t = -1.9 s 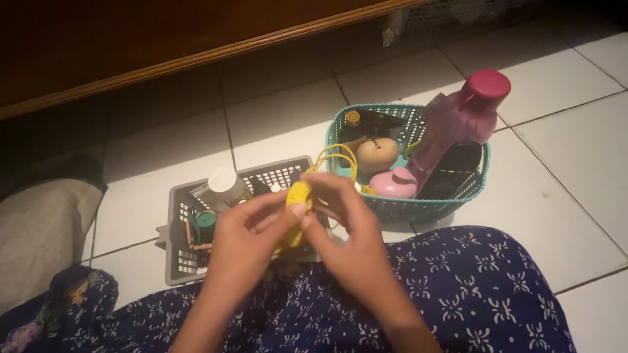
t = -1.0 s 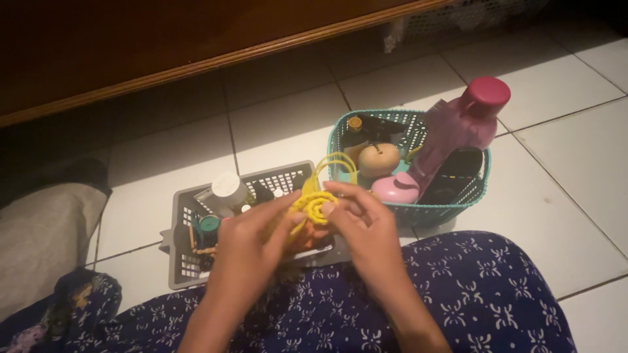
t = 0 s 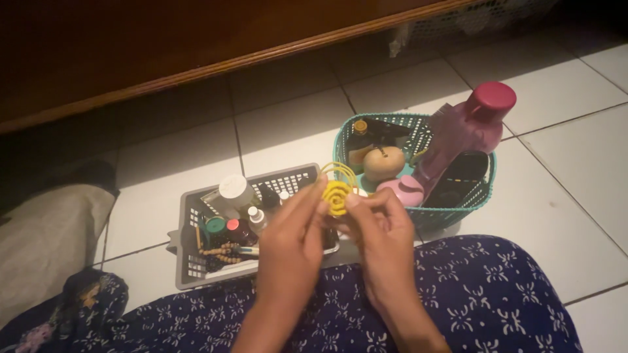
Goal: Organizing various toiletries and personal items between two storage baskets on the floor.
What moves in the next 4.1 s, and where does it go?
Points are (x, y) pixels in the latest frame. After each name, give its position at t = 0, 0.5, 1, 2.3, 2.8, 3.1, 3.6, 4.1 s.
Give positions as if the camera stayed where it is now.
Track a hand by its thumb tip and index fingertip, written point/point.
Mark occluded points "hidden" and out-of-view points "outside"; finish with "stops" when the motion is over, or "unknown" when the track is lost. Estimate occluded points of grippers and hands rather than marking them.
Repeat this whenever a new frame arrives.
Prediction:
yellow braided cord: (337, 197) (317, 212) (321, 222) (277, 184) (219, 141) (213, 154) (182, 195) (210, 206)
left hand: (323, 208)/(324, 178) (306, 207)/(303, 195) (308, 222)/(322, 194) (249, 171)/(259, 136) (179, 127)/(203, 94) (169, 142)/(187, 123) (148, 180)/(168, 148) (174, 184)/(197, 174)
right hand: (354, 200)/(357, 207) (324, 225)/(318, 196) (328, 219)/(318, 210) (300, 190)/(302, 167) (246, 142)/(259, 130) (219, 148)/(236, 138) (190, 184)/(203, 167) (197, 214)/(208, 184)

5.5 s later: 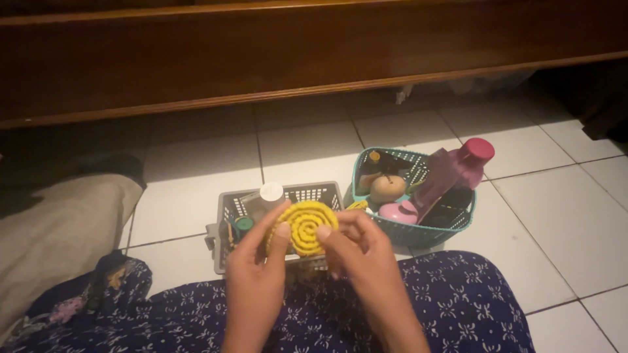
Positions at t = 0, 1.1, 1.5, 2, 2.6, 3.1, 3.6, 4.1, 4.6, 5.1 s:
yellow braided cord: (307, 229) (306, 240) (310, 249) (308, 251) (303, 263) (309, 266) (318, 265) (312, 270) (321, 255) (300, 249)
left hand: (289, 227)/(289, 203) (298, 257)/(283, 216) (296, 261)/(287, 230) (296, 256)/(292, 228) (290, 255)/(295, 238) (298, 262)/(301, 241) (296, 259)/(303, 246) (269, 261)/(281, 271) (300, 267)/(298, 254) (283, 256)/(280, 244)
right hand: (323, 233)/(322, 223) (324, 239)/(324, 218) (314, 255)/(314, 230) (316, 243)/(313, 238) (306, 252)/(299, 239) (318, 241)/(311, 236) (308, 250)/(310, 239) (309, 248)/(312, 237) (328, 236)/(329, 240) (310, 246)/(315, 221)

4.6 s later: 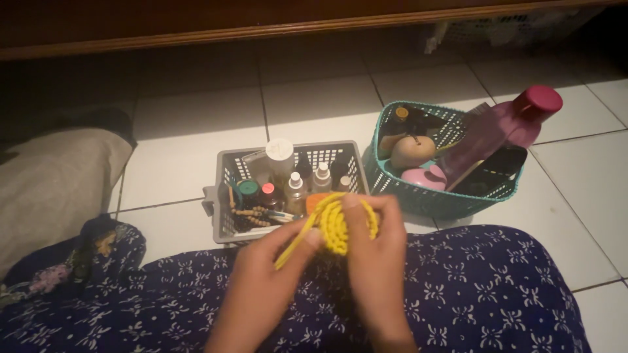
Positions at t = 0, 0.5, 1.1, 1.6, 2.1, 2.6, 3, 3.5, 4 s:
yellow braided cord: (341, 224) (315, 216) (310, 203) (294, 210) (310, 227) (293, 259) (335, 223) (368, 217) (365, 217)
left hand: (316, 237)/(312, 222) (294, 223)/(290, 210) (295, 213)/(303, 199) (278, 215)/(291, 209) (296, 225)/(296, 217) (203, 220)/(205, 213) (281, 237)/(283, 230) (335, 218)/(341, 223) (317, 227)/(317, 235)
right hand: (351, 200)/(351, 207) (329, 213)/(335, 183) (321, 212)/(333, 191) (306, 222)/(316, 197) (315, 220)/(322, 189) (289, 246)/(290, 217) (346, 205)/(348, 202) (385, 199)/(384, 196) (377, 199)/(380, 194)

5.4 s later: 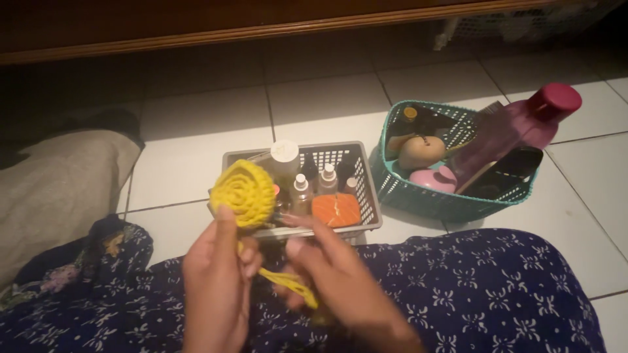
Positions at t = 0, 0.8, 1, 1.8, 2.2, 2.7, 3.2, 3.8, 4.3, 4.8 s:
yellow braided cord: (243, 194) (300, 240) (321, 262) (319, 262) (312, 264) (296, 275) (294, 300) (297, 289) (292, 280) (318, 263)
left hand: (227, 213)/(256, 215) (277, 242)/(295, 247) (302, 264)/(319, 264) (303, 259)/(317, 250) (310, 228)/(309, 232) (278, 235)/(282, 252) (297, 253)/(282, 277) (289, 235)/(294, 248) (274, 224)/(273, 240) (291, 251)/(295, 247)
right hand: (294, 243)/(280, 218) (369, 226)/(366, 239) (367, 229)/(360, 242) (330, 240)/(328, 232) (323, 227)/(327, 230) (301, 234)/(309, 244) (328, 271)/(334, 256) (301, 236)/(322, 211) (294, 238)/(293, 236) (321, 235)/(317, 215)

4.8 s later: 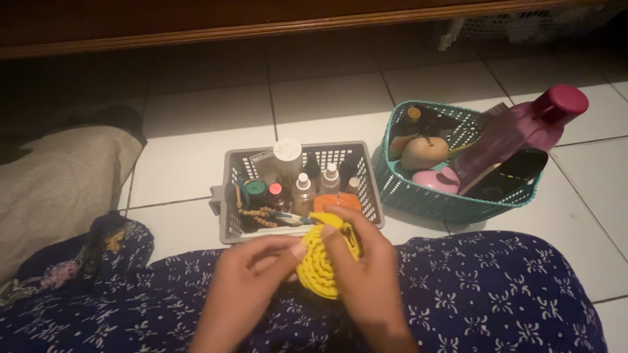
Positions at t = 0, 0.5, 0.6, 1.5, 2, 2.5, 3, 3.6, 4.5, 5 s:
yellow braided cord: (325, 260) (324, 264) (327, 265) (315, 227) (324, 209) (427, 139) (401, 167) (411, 171) stops
gray plastic basket: (299, 192) (299, 192) (299, 192) (299, 192) (299, 192) (299, 192) (299, 192) (299, 192) (305, 188) (298, 174)
left hand: (297, 247)/(300, 244) (301, 245)/(302, 246) (302, 245)/(303, 248) (294, 199)/(300, 197) (318, 189)/(319, 183) (348, 192)/(343, 194) (343, 195)/(335, 198) (340, 193)/(332, 199) (236, 166)/(229, 158) (232, 151)/(222, 141)
right hand: (328, 232)/(324, 212) (332, 231)/(328, 231) (335, 233)/(329, 232) (335, 200)/(319, 200) (325, 194)/(324, 177) (426, 133)/(434, 118) (393, 160)/(400, 158) (447, 124)/(441, 125) (375, 193)/(370, 171) (326, 160)/(322, 133)

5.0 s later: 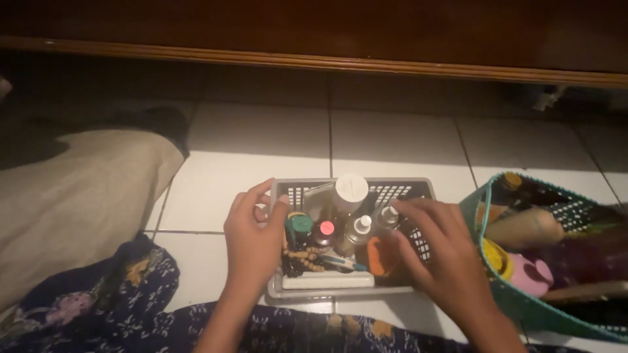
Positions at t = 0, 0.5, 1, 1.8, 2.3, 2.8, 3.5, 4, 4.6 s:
white tube with orange cap: (319, 198) (323, 201) (234, 192) (289, 201) (356, 205) hidden hidden (369, 200) (369, 200)
clear spray bottle with white nozzle: (357, 235) (357, 235) (357, 235) (357, 235) (357, 235) (357, 235) (380, 231) (427, 182) (364, 204)
left hand: (284, 201)/(273, 184) (314, 201)/(308, 192) (190, 184)/(197, 182) (255, 189)/(253, 180) (354, 199)/(349, 194) (377, 213)/(371, 201) (376, 206)/(365, 193) (369, 238)/(356, 223) (363, 225)/(353, 212)
right hand: (398, 237)/(398, 203) (348, 217)/(351, 193) (345, 210)/(347, 176) (366, 199)/(363, 167) (400, 237)/(394, 203) (408, 225)/(406, 205) (385, 230)/(398, 223) (461, 175)/(469, 165) (379, 208)/(382, 190)

